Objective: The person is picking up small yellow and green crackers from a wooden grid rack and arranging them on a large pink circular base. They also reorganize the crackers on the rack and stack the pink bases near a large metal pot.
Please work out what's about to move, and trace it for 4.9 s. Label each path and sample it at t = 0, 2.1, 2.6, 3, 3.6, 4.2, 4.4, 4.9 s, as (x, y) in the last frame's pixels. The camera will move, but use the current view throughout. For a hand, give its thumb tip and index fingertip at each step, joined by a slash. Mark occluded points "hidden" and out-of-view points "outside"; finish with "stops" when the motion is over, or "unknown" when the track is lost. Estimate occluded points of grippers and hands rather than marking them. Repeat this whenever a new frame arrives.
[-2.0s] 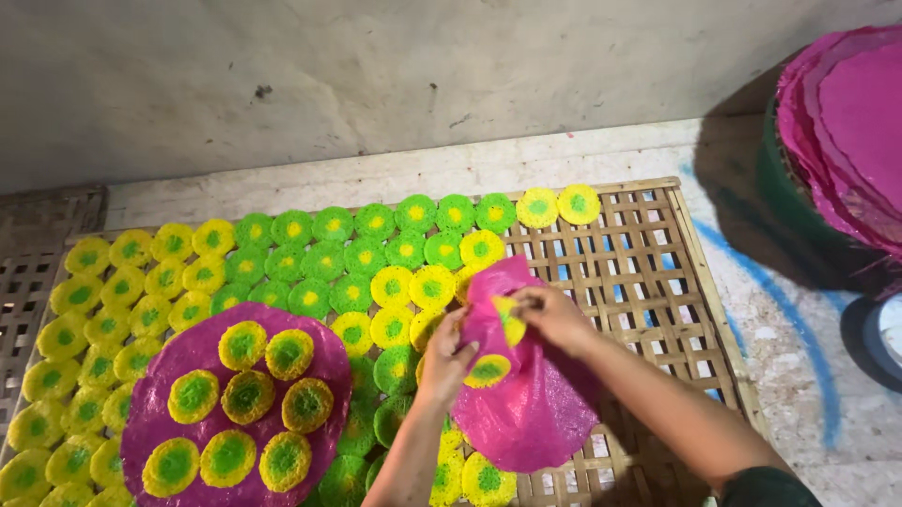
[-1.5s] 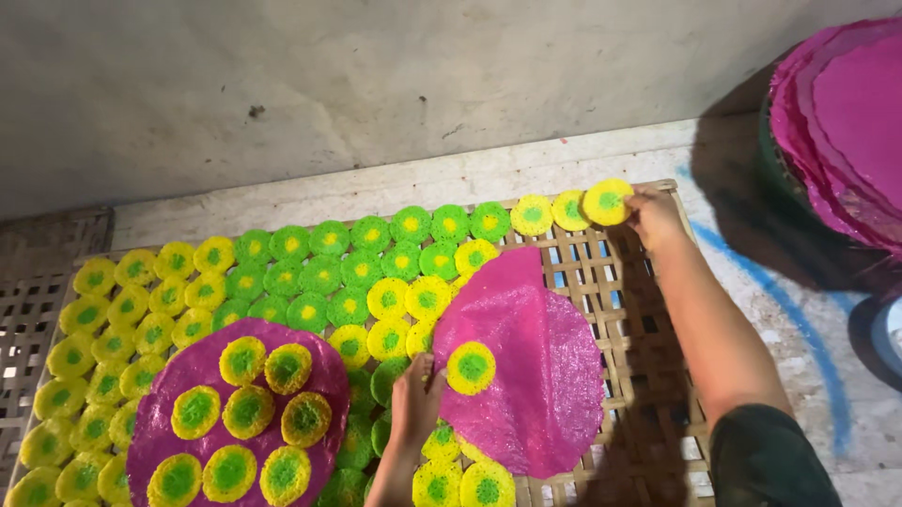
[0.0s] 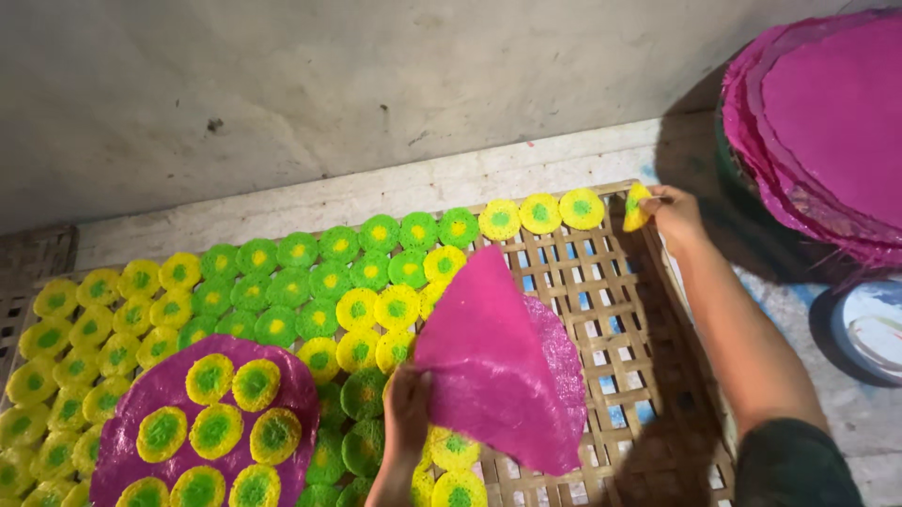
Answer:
pink round plastic sheet: (206, 434) (206, 434) (224, 440) (208, 453) (361, 429) (360, 446) stops
yellow cracker with green center: (636, 206) (602, 236) stops
yellow cracker with green center: (255, 384) (255, 384) (255, 384) (257, 386) (424, 411) (435, 377) (482, 312) (488, 270)
yellow cracker with green center: (210, 379) (210, 379) (210, 379) (210, 386) (385, 377) (395, 371) (395, 371) (402, 375)
yellow cracker with green center: (161, 434) (161, 434) (161, 434) (163, 440) (322, 397) stops
yellow cracker with green center: (216, 431) (216, 431) (216, 431) (212, 440) (352, 449) (348, 463) stops
yellow cracker with green center: (275, 435) (275, 435) (275, 435) (323, 445) (417, 463) (415, 480) stops
yellow cracker with green center: (144, 496) (144, 496) (144, 496) outside (283, 441) stops
yellow cracker with green center: (199, 490) (199, 490) (199, 490) (199, 499) (320, 474) (312, 485) stops
yellow cracker with green center: (255, 489) (255, 489) (255, 489) (247, 500) (362, 498) outside stops
left hand: (426, 375)/(430, 383) (317, 424)/(292, 408) (319, 410)/(305, 402) (291, 402)/(287, 400) outside/(434, 470) (391, 380)/(375, 362) (396, 377)/(383, 362) (401, 371)/(387, 351)
right hand: (638, 203)/(638, 193) (723, 268)/(742, 250) (649, 391)/(660, 381) (639, 402)/(647, 391) (488, 380)/(486, 368) (446, 386)/(447, 374) (494, 299)/(490, 300) (494, 270)/(500, 254)

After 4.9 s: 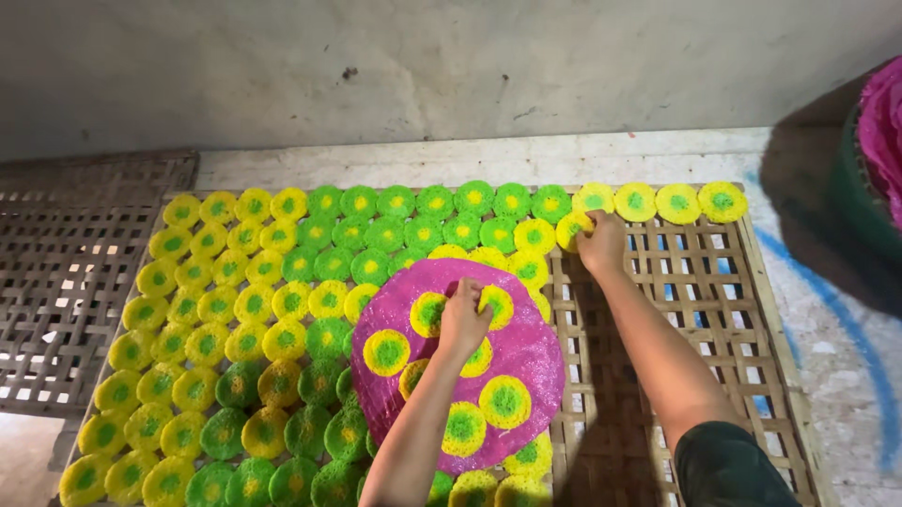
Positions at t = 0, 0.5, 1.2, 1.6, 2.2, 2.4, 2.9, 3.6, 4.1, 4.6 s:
yellow cracker with green center: (493, 307) (501, 306) (547, 266) (610, 223) stops
yellow cracker with green center: (430, 314) (430, 314) (430, 314) (437, 309) (541, 303) (539, 293) (534, 292) (664, 228) (654, 226) (651, 222)
yellow cracker with green center: (475, 356) (475, 356) (475, 356) (475, 356) (475, 356) (475, 356) (478, 346) (510, 353) (532, 341) (635, 274)
left hand: (489, 306)/(477, 286) (500, 300)/(490, 285) (527, 289)/(512, 265) (431, 313)/(420, 296) (537, 310)/(530, 299) (474, 346)/(460, 313) (463, 344)/(457, 333) (496, 347)/(488, 342) (518, 337)/(509, 331) (591, 346)/(586, 315)
right hand: (580, 232)/(588, 216) (577, 218)/(578, 205) (558, 265)/(554, 251) (612, 227)/(626, 212) (578, 270)/(567, 266) (622, 247)/(614, 240) (532, 302)/(531, 288) (664, 226)/(672, 216) (668, 224)/(680, 216) (639, 269)/(630, 262)

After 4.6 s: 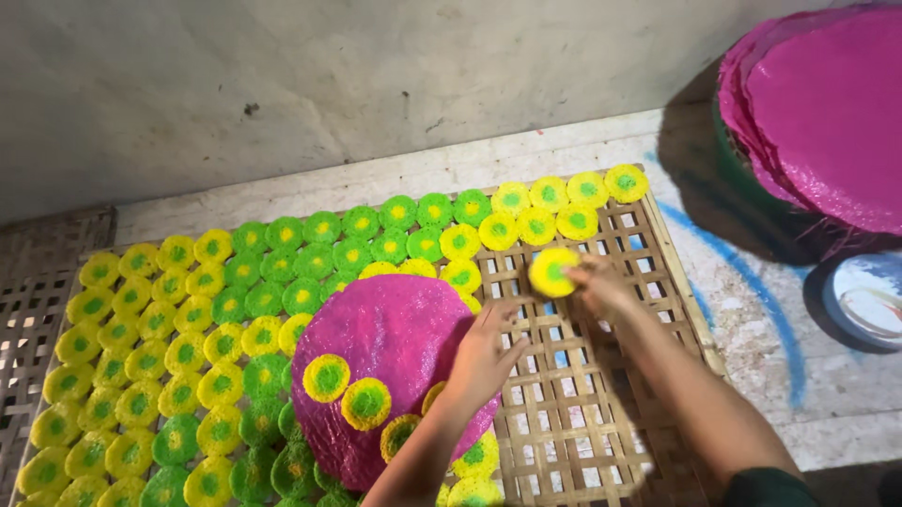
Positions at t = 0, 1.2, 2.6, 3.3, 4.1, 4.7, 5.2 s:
pink round plastic sheet: (395, 380) (395, 380) (397, 358) (390, 366) (411, 366) (395, 368) (391, 372)
yellow cracker with green center: (554, 272) (621, 208) stops
yellow cracker with green center: (437, 400) (513, 351) (497, 256) stops
yellow cracker with green center: (326, 377) (326, 377) (331, 361) (523, 264) (532, 253) stops
yellow cracker with green center: (366, 403) (366, 403) (366, 403) (364, 393) (441, 372) (571, 246) (561, 250)
yellow cracker with green center: (402, 438) (402, 438) (402, 438) (405, 426) (407, 427) (409, 428) (418, 424)
left hand: (523, 348)/(515, 318) (476, 382)/(470, 369) (308, 358)/(297, 350) (291, 375)/(299, 370) (391, 387)/(398, 368) (334, 412)/(314, 421) (371, 437)/(375, 419)
right hand: (566, 265)/(559, 259) (519, 350)/(513, 349) (360, 360)/(358, 347) (521, 263)/(525, 256) (431, 383)/(437, 353) (581, 251)/(581, 230) (556, 255)/(567, 237)

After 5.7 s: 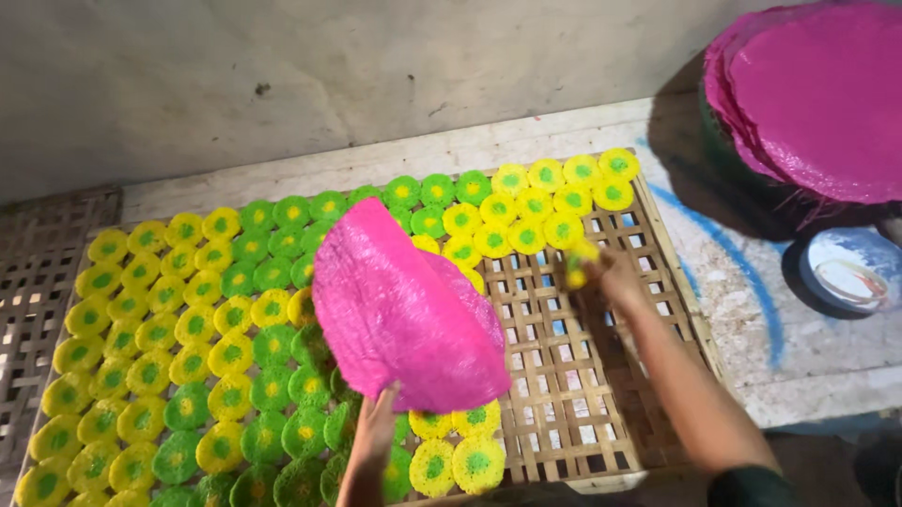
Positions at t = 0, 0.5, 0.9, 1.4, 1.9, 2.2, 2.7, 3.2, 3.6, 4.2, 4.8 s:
pink round plastic sheet: (406, 313) (403, 339) (471, 295) (890, 80) (850, 125) (850, 125) (850, 125) hidden hidden hidden hidden
yellow cracker with green center: (581, 263) (598, 234) (609, 233) (609, 233) (609, 233) (601, 238) (596, 237) hidden hidden hidden hidden
left hand: (394, 383)/(390, 371) (385, 398)/(383, 383) (539, 366)/(525, 329) (515, 405)/(506, 379) (517, 413)/(508, 385) (504, 432)/(494, 405) (456, 461)/(446, 439) outside outside outside outside
right hand: (581, 262)/(581, 257) (599, 236)/(616, 213) (506, 306)/(496, 288) outside (738, 182)/(729, 179) (602, 230)/(598, 220) (589, 236)/(598, 210) (551, 373)/(558, 333) (468, 369)/(477, 338) (201, 281)/(208, 273) outside

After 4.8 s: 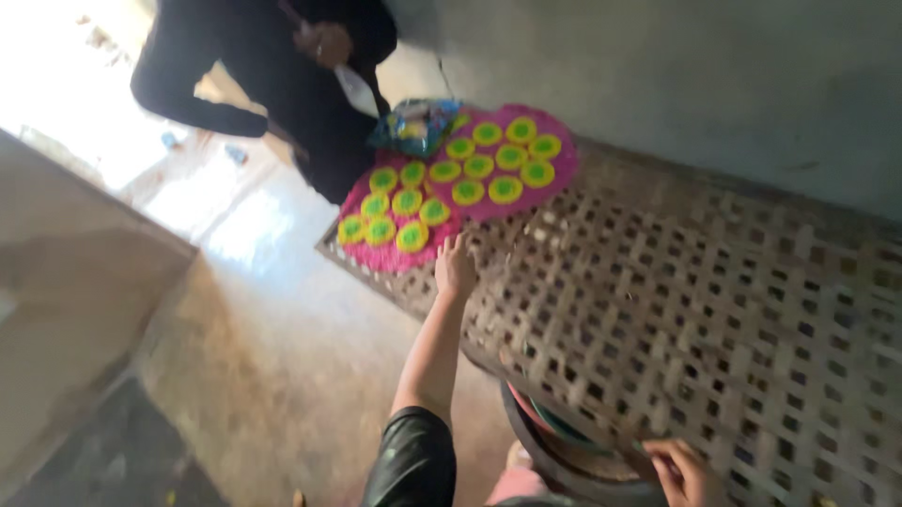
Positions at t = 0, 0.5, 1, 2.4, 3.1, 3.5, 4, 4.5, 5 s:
magenta round sheet of yellow crackers: (500, 161) (494, 156) (486, 162) (613, 270) (579, 354) (581, 346) (591, 269) stops
red-pink round sheet of yellow crackers: (395, 215) (395, 215) (383, 211) (569, 392) (588, 382) (576, 364) (568, 290) stops
red-pink round sheet of green crackers: hidden hidden hidden (423, 148) (423, 148) (423, 148) (423, 148) (434, 132) (555, 227)
left hand: (471, 257)/(467, 230) (459, 235)/(472, 216) (456, 225)/(466, 214) (543, 244)/(537, 234) (507, 329)/(500, 312) (516, 311)/(512, 293) (493, 199)/(489, 182) (468, 151)/(469, 146) (562, 255)/(579, 238)
right hand: (651, 442)/(645, 443) (645, 436)/(636, 435) (638, 459)/(633, 463) (690, 294)/(722, 288) (665, 418)/(684, 410) (665, 401)/(694, 386) (710, 358)/(734, 358) (721, 464)/(731, 461) (645, 366)/(649, 361)

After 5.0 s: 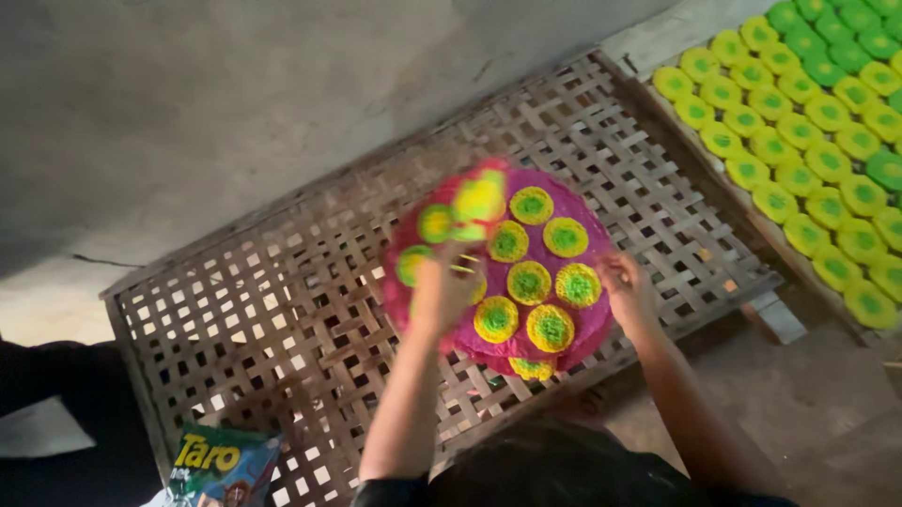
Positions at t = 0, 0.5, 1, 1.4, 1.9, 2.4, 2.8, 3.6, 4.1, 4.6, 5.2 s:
magenta round sheet of yellow crackers: (524, 270) (483, 265) (464, 254) (629, 257) outside outside outside stops
red-pink round sheet of green crackers: (444, 246) (488, 272) (465, 259) (582, 257) outside outside outside outside stops
green cracker with yellow center: hidden (552, 240) (534, 226) (723, 221) outside outside outside outside outside outside outside
green cracker with yellow center: hidden (462, 219) (448, 207) (624, 174) outside outside outside outside outside outside outside
left hand: (489, 264)/(484, 239) (424, 303)/(398, 286) (394, 264)/(389, 261) (522, 208)/(522, 203) outside outside outside outside outside outside outside
right hand: (600, 268)/(596, 262) (565, 252)/(574, 236) (547, 243)/(561, 220) (753, 249)/(747, 214) outside outside outside outside outside outside outside

